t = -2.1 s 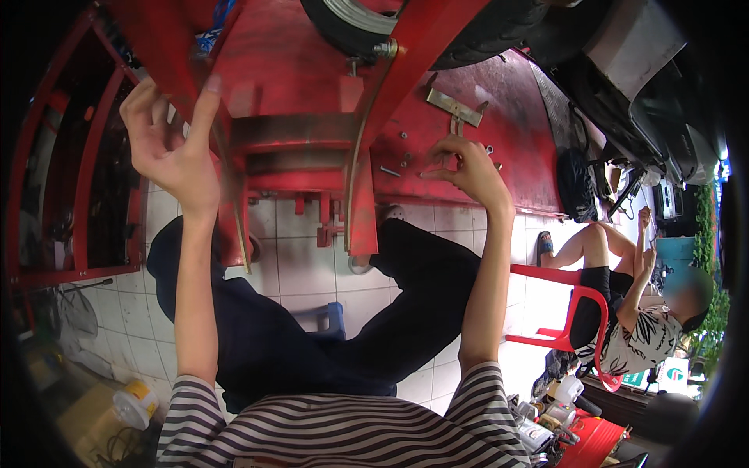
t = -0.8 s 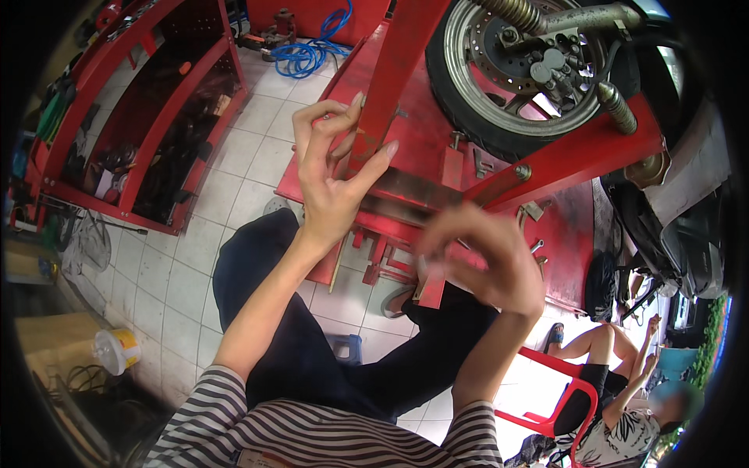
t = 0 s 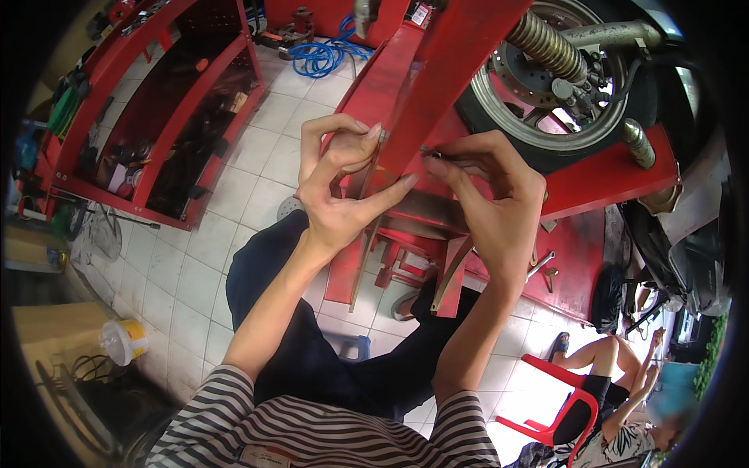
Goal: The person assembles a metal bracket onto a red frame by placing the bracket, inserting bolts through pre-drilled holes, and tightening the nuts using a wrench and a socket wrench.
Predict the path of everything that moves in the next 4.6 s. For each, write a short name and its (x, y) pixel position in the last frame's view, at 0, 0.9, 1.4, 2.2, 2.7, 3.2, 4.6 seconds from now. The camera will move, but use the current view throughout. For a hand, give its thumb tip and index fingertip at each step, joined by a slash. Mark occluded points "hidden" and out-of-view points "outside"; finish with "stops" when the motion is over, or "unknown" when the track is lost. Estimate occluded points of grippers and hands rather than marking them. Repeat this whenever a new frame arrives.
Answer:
small steel hex nut: (434, 154) (428, 144) (426, 143) (425, 145) (422, 144) stops
left hand: (405, 176)/(379, 134) (401, 171)/(379, 129) (402, 172)/(378, 126) (401, 171)/(377, 126) (400, 169)/(377, 130) (399, 169)/(375, 129) (510, 304)/(515, 292)
right hand: (444, 169)/(448, 151) (436, 156)/(438, 139) (433, 149)/(437, 140) (458, 148)/(442, 139) (464, 151)/(442, 137) (453, 145)/(446, 137) (559, 258)/(560, 256)

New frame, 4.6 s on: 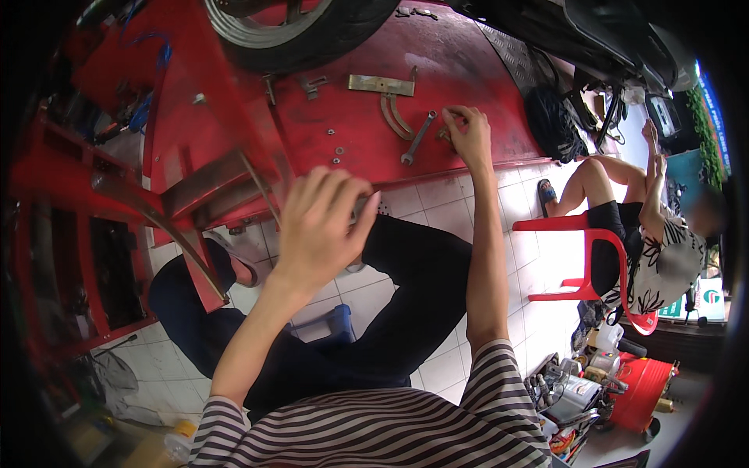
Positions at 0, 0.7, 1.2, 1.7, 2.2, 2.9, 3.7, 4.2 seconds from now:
silver combination wrench: (419, 138) (414, 138) (325, 146) (163, 124) (156, 210) (91, 132) (152, 147) (175, 197)
small steel hex nut: (114, 170) (114, 170) (114, 170) (117, 167) (120, 165) (110, 174) (132, 159) (144, 151)
left hand: (371, 204)/(361, 188) (410, 148)/(395, 153) (305, 256)/(272, 248) (115, 195)/(94, 181) (115, 196)/(108, 190) (112, 194)/(111, 190) (110, 196)/(105, 188) (110, 206)/(104, 191)
right hand: (445, 113)/(449, 109) (457, 92)/(459, 84) (296, 183)/(282, 165) (95, 155)/(137, 135) (155, 257)/(149, 240) (63, 169)/(66, 156) (111, 189)/(149, 177) (178, 251)/(174, 240)

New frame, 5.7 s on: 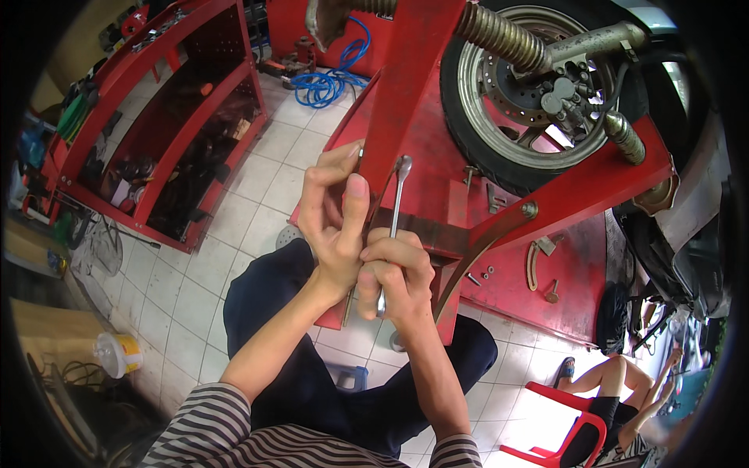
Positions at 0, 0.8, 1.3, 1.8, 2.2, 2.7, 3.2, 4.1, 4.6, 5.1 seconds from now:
silver combination wrench: (393, 232) (396, 233) (465, 176) (481, 170) (475, 212) (412, 241) (410, 244) (414, 243) (472, 156) (478, 128)
left hand: (358, 176)/(353, 180) (361, 182)/(360, 163) (369, 181)/(368, 161) (373, 179)/(371, 160) (370, 178)/(366, 159) (364, 180)/(361, 156) (367, 177)/(364, 160) (367, 178)/(367, 162) (374, 178)/(375, 161) (373, 178)/(372, 158)
right hand: (361, 260)/(370, 267) (368, 256)/(374, 263) (427, 151)/(445, 165) (504, 144)/(498, 141) (510, 232)/(488, 233) (394, 283)/(403, 268) (376, 271)/(376, 272) (369, 286)/(381, 270) (488, 139)/(467, 134) (496, 81)/(481, 96)

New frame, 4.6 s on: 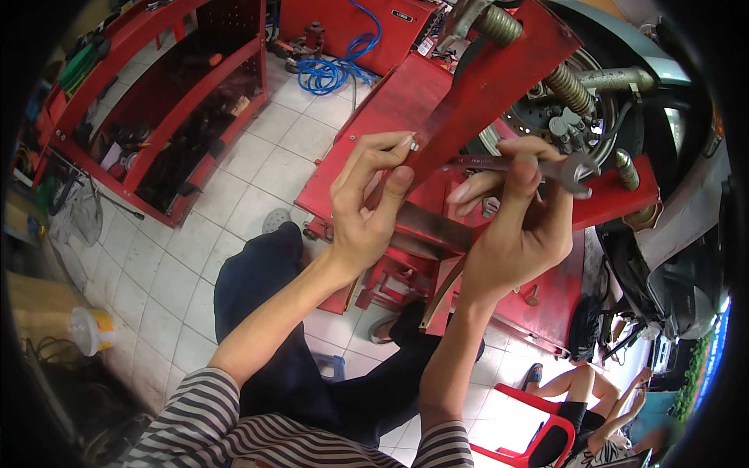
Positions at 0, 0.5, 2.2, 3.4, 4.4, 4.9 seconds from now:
silver combination wrench: (515, 165) (520, 143) (553, 182) (426, 227) (503, 188) (550, 164)
left hand: (410, 169)/(409, 153) (408, 169)/(408, 150) (406, 170)/(403, 151) (399, 169)/(399, 146) (397, 158)/(395, 157) (394, 155)/(396, 154)
right hand: (534, 155)/(510, 146) (544, 111)/(523, 117) (610, 186)/(593, 175) (403, 259)/(404, 259) (530, 118)/(534, 112) (545, 119)/(544, 125)

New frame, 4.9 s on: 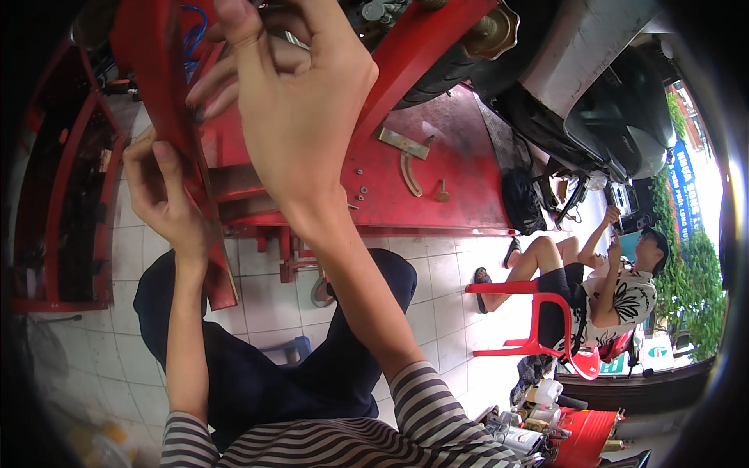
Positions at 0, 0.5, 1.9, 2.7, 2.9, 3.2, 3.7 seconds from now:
silver combination wrench: (287, 37) (266, 119) (231, 44) (219, 114) (260, 147) (359, 224) (379, 199)
left hand: (159, 139)/(172, 135) (171, 144)/(170, 136) (177, 144)/(175, 127) (187, 135)/(182, 119) (183, 136)/(179, 121) (178, 137)/(173, 124) (153, 152)/(114, 127)
right hand: (234, 1)/(256, 5) (275, 130)/(282, 113) (235, 7)/(246, 19) (226, 99)/(250, 76) (276, 158)/(308, 134) (395, 249)/(378, 240) (367, 194)/(369, 190)

